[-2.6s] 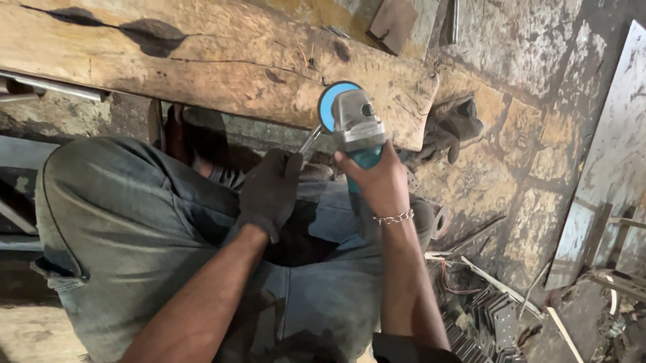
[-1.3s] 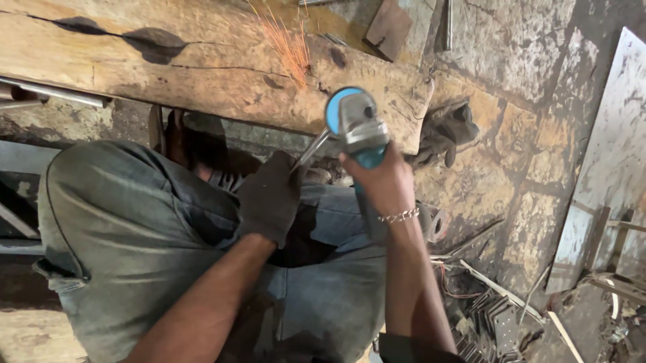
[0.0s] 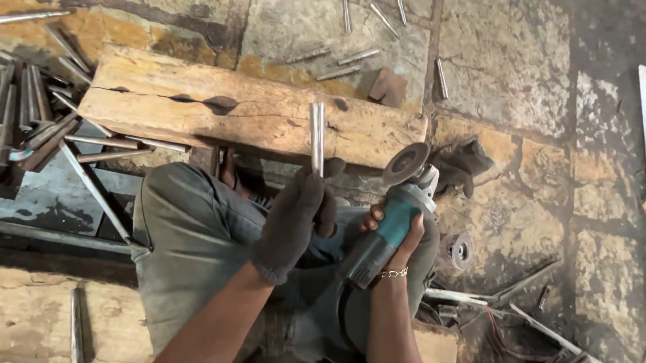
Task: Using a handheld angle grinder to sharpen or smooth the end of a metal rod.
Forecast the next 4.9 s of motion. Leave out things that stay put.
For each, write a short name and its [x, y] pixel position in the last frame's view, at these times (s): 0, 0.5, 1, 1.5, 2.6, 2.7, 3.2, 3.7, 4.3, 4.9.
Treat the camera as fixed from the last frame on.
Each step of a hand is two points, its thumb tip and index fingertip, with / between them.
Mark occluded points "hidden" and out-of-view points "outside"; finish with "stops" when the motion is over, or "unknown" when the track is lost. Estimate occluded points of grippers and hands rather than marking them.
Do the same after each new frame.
teal angle grinder: [398, 216] [390, 207] [387, 206] [386, 204] [387, 205] [387, 204] [390, 207] [386, 215] [382, 215] [381, 220]
shiny tapered metal rod: [317, 143] [349, 184] [356, 194] [362, 196] [345, 179] [343, 175] [351, 192] [363, 206] [358, 204] [314, 169]
left hand: [314, 182]/[338, 167] [334, 233]/[367, 204] [338, 244]/[373, 205] [353, 246]/[377, 212] [326, 223]/[351, 194] [327, 223]/[349, 191] [348, 240]/[369, 212] [349, 260]/[381, 220] [344, 252]/[367, 217] [310, 192]/[320, 191]
right hand: [424, 217]/[385, 202] [419, 211]/[378, 198] [416, 210]/[384, 188] [415, 209]/[382, 184] [415, 211]/[372, 191] [415, 212]/[373, 192] [418, 217]/[376, 194] [412, 216]/[383, 200] [411, 218]/[377, 198] [403, 221]/[367, 209]

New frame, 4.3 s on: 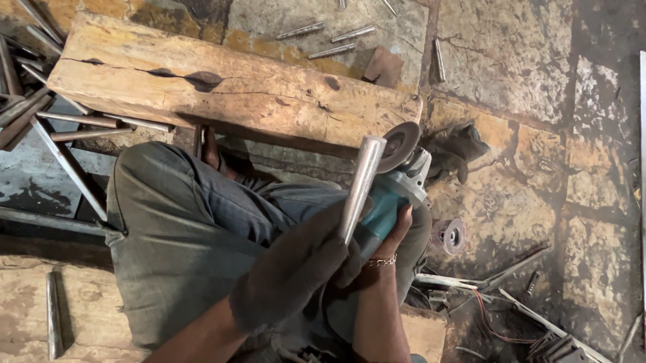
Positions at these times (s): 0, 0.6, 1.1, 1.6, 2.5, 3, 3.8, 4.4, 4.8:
teal angle grinder: [384, 205] [382, 210] [370, 197] [362, 178] [355, 166] [356, 172] [353, 174] [352, 166] [349, 174]
shiny tapered metal rod: [359, 190] [311, 154] [317, 164] [321, 166] [317, 164] [316, 165] [314, 168] stops
left hand: [342, 245]/[369, 205] [307, 179]/[317, 178] [309, 185]/[319, 188] [312, 184]/[321, 197] [309, 181]/[317, 193] [308, 183]/[317, 195] stops
right hand: [414, 208]/[378, 187] [406, 211]/[367, 198] [377, 188]/[363, 190] [344, 173]/[362, 168] [331, 165]/[365, 156] [333, 171]/[363, 161] [329, 176]/[364, 167] [328, 168]/[363, 158] [326, 177]/[360, 162]

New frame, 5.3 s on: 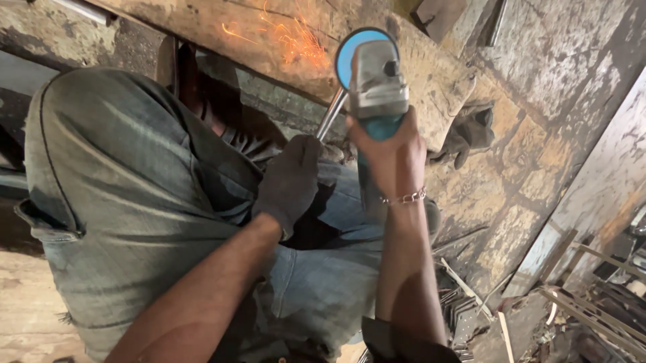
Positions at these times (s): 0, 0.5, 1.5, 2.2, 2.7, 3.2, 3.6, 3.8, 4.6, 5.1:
teal angle grinder: [378, 124] [376, 156] [369, 149] [380, 151] [377, 140] [382, 125] [387, 148] [383, 143] [375, 152] [373, 151]
shiny tapered metal rod: [331, 113] [323, 121] [326, 124] [328, 120] [328, 119] [331, 113] [330, 114] [330, 113] [326, 125] [327, 129]
left hand: [316, 140]/[314, 145] [307, 143]/[315, 160] [312, 144]/[308, 151] [314, 141]/[310, 148] [315, 143]/[306, 149] stops
right hand: [348, 123]/[394, 106] [347, 155]/[391, 135] [339, 150]/[384, 136] [353, 148]/[390, 130] [348, 138]/[389, 123] [351, 121]/[395, 117] [360, 143]/[398, 128] [356, 138]/[396, 123] [346, 149]/[388, 138] [344, 151]/[385, 140]

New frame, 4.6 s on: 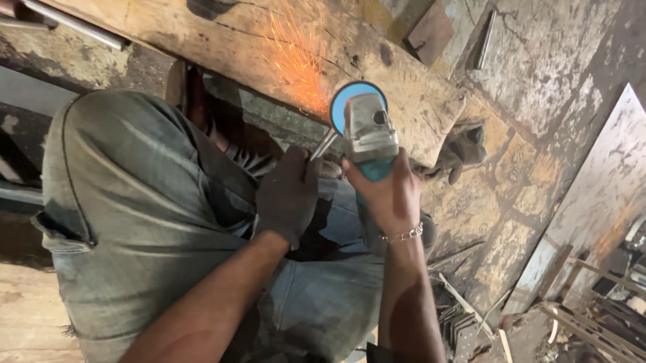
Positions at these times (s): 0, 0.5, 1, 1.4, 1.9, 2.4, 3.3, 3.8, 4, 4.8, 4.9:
teal angle grinder: [372, 166] [371, 166] [385, 167] [384, 152] [386, 156] [381, 157] [395, 214] [412, 219] [410, 218] [402, 215] [403, 216]
shiny tapered metal rod: [326, 141] [329, 147] [336, 136] [335, 131] [335, 135] [331, 140] [376, 158] [405, 171] [412, 141] [388, 126] [387, 126]
left hand: [318, 158]/[306, 162] [321, 162]/[304, 166] [318, 158]/[304, 167] [315, 155]/[305, 165] [317, 157]/[302, 164] [317, 156]/[301, 162] [322, 158]/[319, 160] [327, 147]/[324, 157] [345, 114]/[337, 124] [313, 111]/[306, 111] [312, 111]/[301, 113]
right hand: [345, 164]/[385, 153] [344, 166]/[382, 155] [360, 164]/[391, 150] [358, 147]/[394, 139] [360, 153]/[398, 146] [354, 154]/[393, 143] [420, 213]/[381, 198] [440, 226]/[401, 199] [437, 224]/[398, 197] [429, 218]/[392, 194] [429, 219]/[393, 195]

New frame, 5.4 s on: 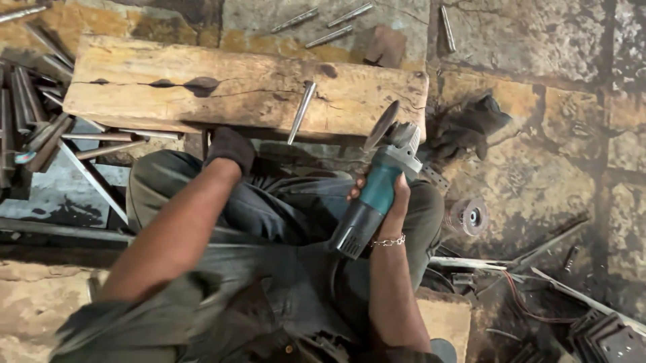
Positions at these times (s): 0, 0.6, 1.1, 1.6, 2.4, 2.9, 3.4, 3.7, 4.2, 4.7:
left hand: [234, 172]/[230, 158] [248, 170]/[245, 159] [247, 170]/[246, 162] [246, 172]/[247, 166] [235, 192]/[235, 182] [212, 215]/[212, 201] [206, 226]/[206, 210] [205, 230]/[204, 212] [208, 229]/[204, 209] [244, 169]/[238, 151]

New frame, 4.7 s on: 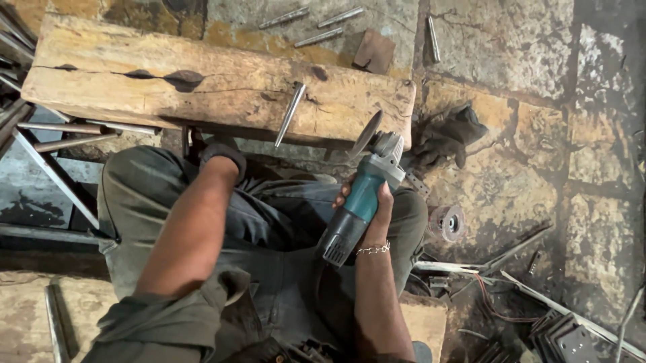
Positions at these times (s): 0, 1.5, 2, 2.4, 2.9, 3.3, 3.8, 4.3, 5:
left hand: [237, 173]/[231, 154] [214, 202]/[209, 188] [230, 184]/[225, 175] [240, 163]/[235, 159] [239, 164]/[235, 162] [246, 170]/[243, 167] [263, 131]/[280, 149] [280, 136]/[291, 144] [261, 191]/[320, 183]
right hand: [388, 185]/[353, 178] [387, 181]/[352, 175] [387, 183]/[351, 177] [387, 183]/[352, 176] [387, 187]/[352, 179] [386, 184]/[350, 177] [387, 181]/[351, 175] [387, 186]/[348, 177] [388, 176]/[362, 159]

